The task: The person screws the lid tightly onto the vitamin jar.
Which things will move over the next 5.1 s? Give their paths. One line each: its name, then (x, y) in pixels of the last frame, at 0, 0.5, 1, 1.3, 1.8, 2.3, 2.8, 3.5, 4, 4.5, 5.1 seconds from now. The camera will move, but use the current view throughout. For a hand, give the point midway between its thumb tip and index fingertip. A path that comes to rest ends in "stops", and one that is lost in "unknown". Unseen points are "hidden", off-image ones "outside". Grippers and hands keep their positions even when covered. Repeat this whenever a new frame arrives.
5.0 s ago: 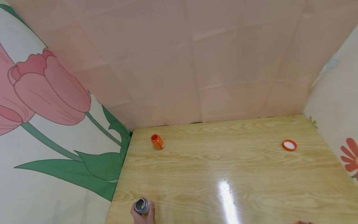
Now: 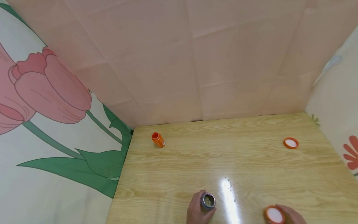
dark vitamin jar: (208, 202) (211, 202) (213, 203) (213, 202) (213, 203) (214, 203) (216, 204) (221, 205) (224, 206) stops
orange screw lid: hidden (270, 213) (266, 212) (265, 212) (260, 210) (254, 209) (251, 208) (247, 207) (244, 207) (241, 206) (238, 204)
left hand: (218, 200) (221, 201) (223, 201) (223, 201) (223, 201) (224, 202) (225, 202) (230, 205) (233, 206) stops

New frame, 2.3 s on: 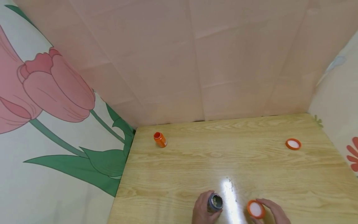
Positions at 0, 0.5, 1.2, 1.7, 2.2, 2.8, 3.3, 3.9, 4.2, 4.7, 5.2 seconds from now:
dark vitamin jar: (215, 203) (217, 204) (222, 205) (225, 206) (225, 205) (226, 205) (225, 205) stops
orange screw lid: (256, 209) (252, 208) (248, 207) (245, 206) (242, 206) (239, 204) (235, 203) (233, 203) stops
left hand: (225, 201) (227, 202) (231, 204) (234, 206) stops
right hand: (261, 209) (256, 209) (252, 208) (248, 208) (246, 207) (243, 205) (237, 203) stops

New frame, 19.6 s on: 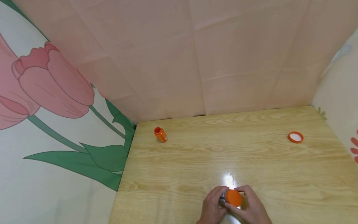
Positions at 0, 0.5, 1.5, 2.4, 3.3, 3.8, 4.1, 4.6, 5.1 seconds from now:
dark vitamin jar: (224, 199) (224, 199) (223, 199) (221, 197) (216, 197) (191, 196) (179, 195) (170, 196) (169, 196)
orange screw lid: (234, 198) (234, 198) (234, 199) (231, 196) (222, 195) (191, 191) (178, 191) (168, 192) (166, 193)
left hand: (237, 198) (238, 198) (238, 197) (236, 195) (226, 195) (201, 191) (189, 191) (179, 193) (177, 194)
right hand: (237, 199) (237, 199) (234, 199) (234, 195) (233, 198) (241, 196) (245, 198) stops

